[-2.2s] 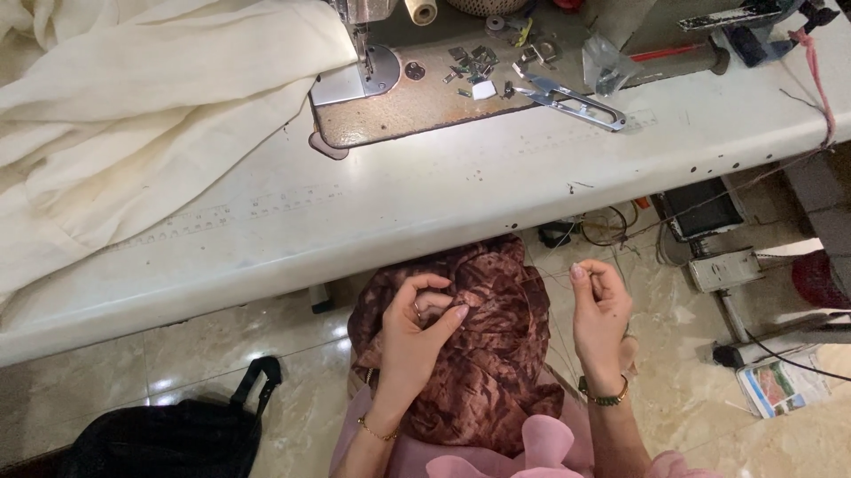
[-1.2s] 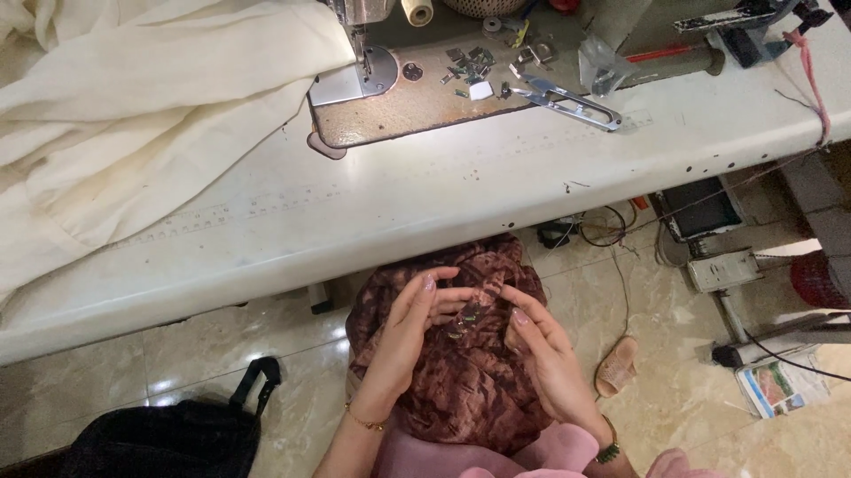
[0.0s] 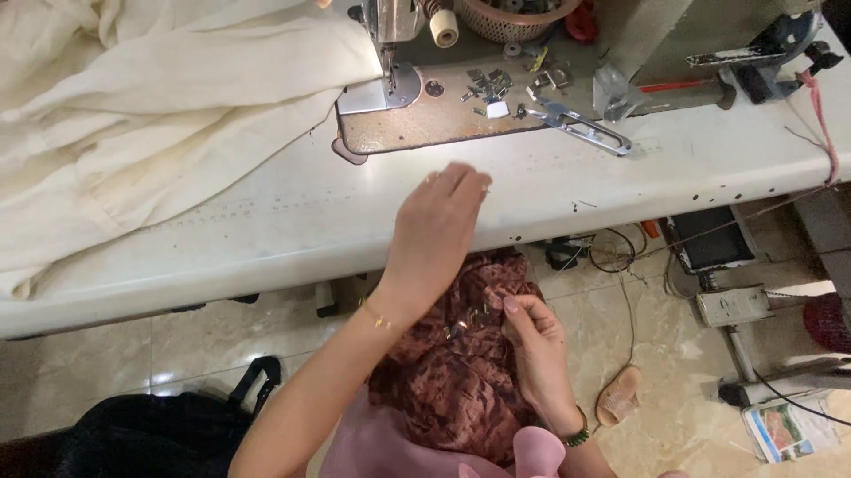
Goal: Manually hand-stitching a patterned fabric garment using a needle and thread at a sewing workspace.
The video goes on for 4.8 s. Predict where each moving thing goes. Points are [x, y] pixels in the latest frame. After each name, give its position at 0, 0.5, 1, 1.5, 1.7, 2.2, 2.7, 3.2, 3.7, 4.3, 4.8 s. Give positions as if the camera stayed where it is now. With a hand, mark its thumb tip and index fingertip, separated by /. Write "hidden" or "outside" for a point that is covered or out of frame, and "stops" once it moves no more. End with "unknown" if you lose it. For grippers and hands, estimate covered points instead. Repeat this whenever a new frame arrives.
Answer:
small shiny rectangular bead: [480, 112] [484, 111] [478, 144] [470, 181] [462, 187] [462, 187] [462, 187] [463, 194] [478, 307] stops
left hand: [475, 195]/[479, 181] [477, 125]/[481, 108] [470, 169]/[469, 163] [469, 194]/[474, 179] [462, 279]/[471, 262] [486, 324]/[488, 315] [462, 308]/[473, 303] [446, 294]/[462, 314] [470, 316]/[479, 313] [463, 305]/[478, 308] [471, 315]/[480, 306]
right hand: [512, 304]/[505, 307] [516, 307]/[506, 308] [511, 312]/[503, 316] [509, 313]/[504, 320] [514, 313]/[508, 319] [513, 313]/[505, 313] [502, 259]/[498, 240] [465, 200]/[469, 197] [482, 309]/[493, 302] [476, 306]/[488, 298] [474, 304]/[490, 301]

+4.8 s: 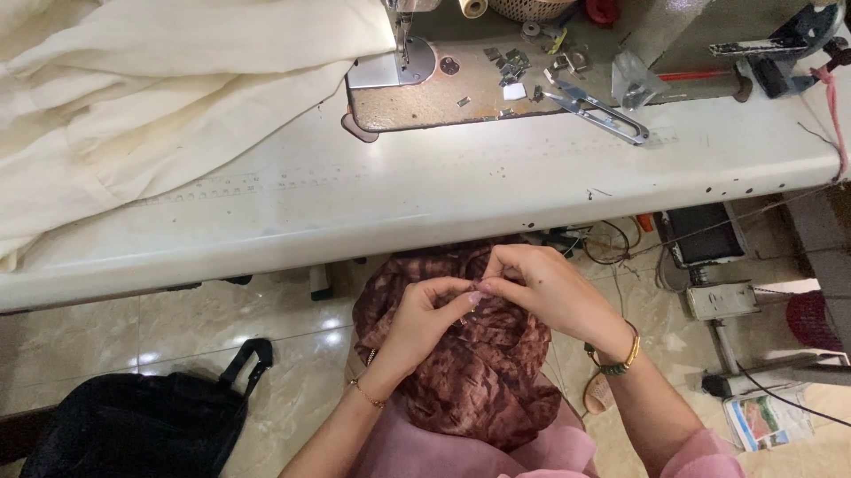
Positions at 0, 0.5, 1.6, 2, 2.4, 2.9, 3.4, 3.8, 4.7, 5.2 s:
sewing needle with thread: [480, 283] [481, 282] [480, 286] [507, 290] [501, 302] [492, 309] [496, 306] [510, 310] [491, 322] [492, 322]
small shiny rectangular bead: [476, 288] [479, 286] [478, 288] [488, 295] [490, 308] [489, 312] [492, 308] [507, 313] [487, 323] [488, 321]
left hand: [474, 297]/[483, 288] [475, 294]/[485, 285] [477, 294]/[486, 285] [479, 300]/[487, 293] [483, 311]/[488, 304] [484, 319]/[483, 313] [487, 310]/[486, 298] [494, 359]/[504, 348] [481, 324]/[486, 301] [484, 320]/[483, 301]
right hand: [481, 285]/[496, 282] [488, 281]/[491, 279] [494, 288]/[488, 278] [524, 296]/[516, 279] [515, 304]/[506, 278] [498, 318]/[499, 314] [502, 311]/[501, 309] [518, 314]/[519, 313] [501, 322]/[502, 320] [500, 324]/[498, 319]

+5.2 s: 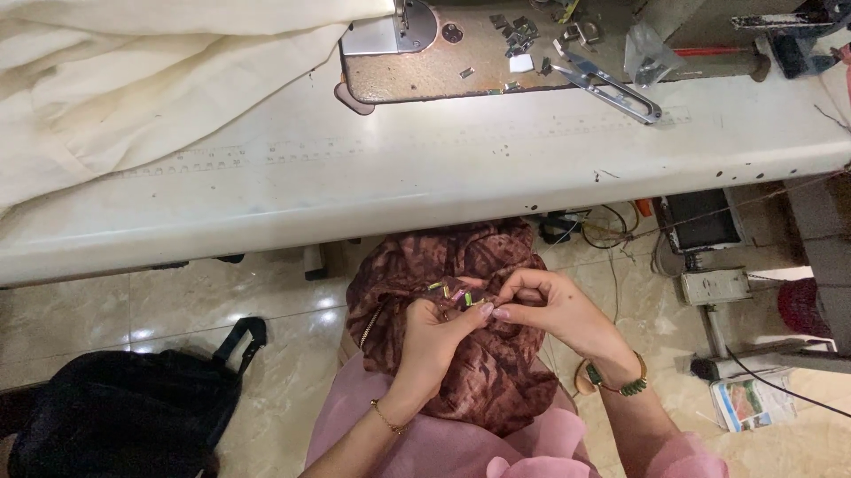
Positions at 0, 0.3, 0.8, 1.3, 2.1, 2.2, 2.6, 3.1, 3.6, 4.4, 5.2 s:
brown patterned garment: [452, 327] [451, 327] [464, 329] [467, 322] [461, 322] [460, 323] [462, 326] [468, 323] [464, 322] [459, 326] [470, 326]
sewing needle with thread: [492, 309] [502, 287] [542, 300] [489, 317] [493, 293] [494, 290] [497, 276] [500, 279] [617, 246] [488, 295] [511, 344]
left hand: [485, 307]/[484, 287] [479, 310]/[479, 289] [462, 275]/[463, 258] [484, 298]/[484, 281] [483, 296]/[482, 282] [481, 296]/[480, 282] [483, 306]/[477, 285] [494, 311]/[493, 299] [481, 298]/[482, 293] [475, 295]/[483, 289] [503, 318]/[500, 327]
right hand: [501, 311]/[499, 306] [513, 294]/[496, 287] [555, 307]/[538, 302] [499, 320]/[483, 315] [491, 353]/[496, 329] [496, 366]/[504, 324] [511, 285]/[495, 274] [508, 279]/[504, 281] [625, 242]/[595, 247] [494, 300]/[491, 303] [518, 351]/[516, 345]

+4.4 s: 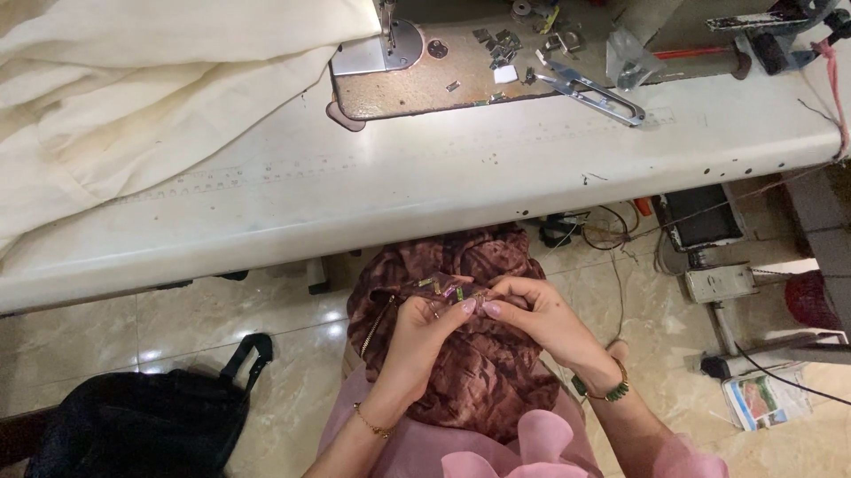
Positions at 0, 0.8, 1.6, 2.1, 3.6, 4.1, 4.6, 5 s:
sewing needle with thread: [483, 303] [508, 351] [475, 309] [478, 298] [482, 303] [500, 290] [495, 299] [496, 303]
left hand: [468, 304]/[476, 298] [493, 325]/[491, 335] [473, 293]/[478, 289] [471, 291]/[480, 291] [477, 300]/[479, 292] [477, 304]/[477, 281] [480, 311]/[481, 287] [482, 314]/[484, 292]
right hand: [488, 308]/[486, 311] [514, 357]/[513, 352] [480, 316]/[493, 293] [484, 303]/[487, 282] [487, 313]/[490, 290] [519, 299]/[511, 287] [505, 301]/[499, 295] [504, 301]/[497, 298]

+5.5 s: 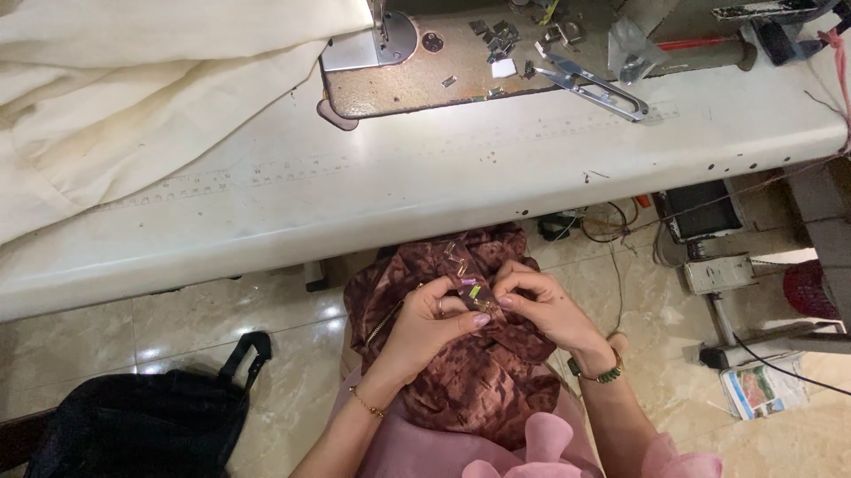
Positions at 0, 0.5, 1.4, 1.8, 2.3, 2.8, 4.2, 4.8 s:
left hand: [481, 317]/[482, 294] [482, 319]/[486, 290] [483, 319]/[486, 283] [483, 316]/[483, 284] [483, 320]/[483, 285] [483, 319]/[483, 286] [481, 314]/[485, 270] [480, 314]/[484, 270]

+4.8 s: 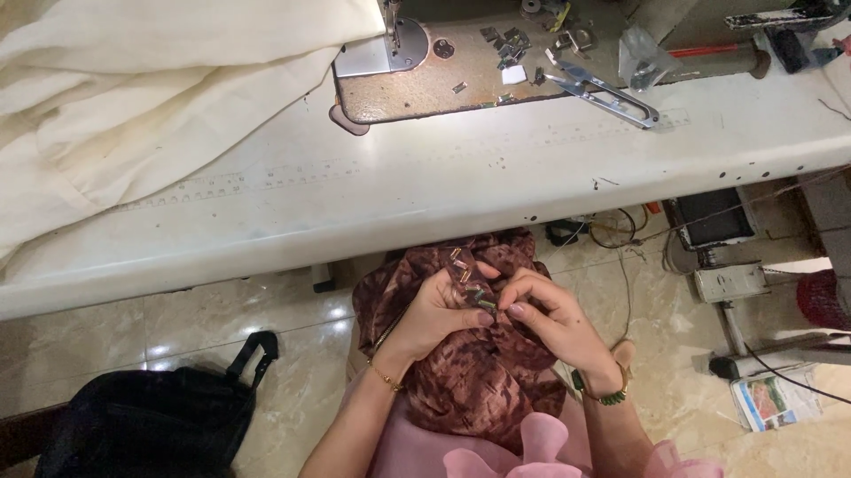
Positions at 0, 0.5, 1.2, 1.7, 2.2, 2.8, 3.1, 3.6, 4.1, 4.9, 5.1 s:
sewing needle with thread: [501, 309] [482, 307] [504, 280] [507, 274] [506, 301] [768, 319] [558, 284] [509, 293] [722, 264] [517, 288] [540, 288]
small shiny rectangular bead: [485, 304] [468, 299] [490, 298] [486, 292] [498, 298] [494, 290] stops
left hand: [487, 316]/[493, 272] [471, 308]/[483, 267] [490, 308]/[489, 264] [486, 303]/[481, 269] [502, 307]/[495, 266] [502, 297]/[492, 275] [502, 296]/[489, 276] [499, 298]/[487, 276] [500, 296]/[477, 289] [502, 298]/[486, 282] [498, 296]/[471, 292]
right hand: [511, 309]/[508, 309] [499, 312]/[492, 304] [511, 282]/[514, 276] [515, 282]/[510, 267] [509, 314]/[509, 307] [770, 316]/[753, 316] [575, 298]/[577, 276] [520, 301]/[523, 285] [712, 255]/[708, 263] [526, 290]/[526, 286] [548, 291]/[547, 285]

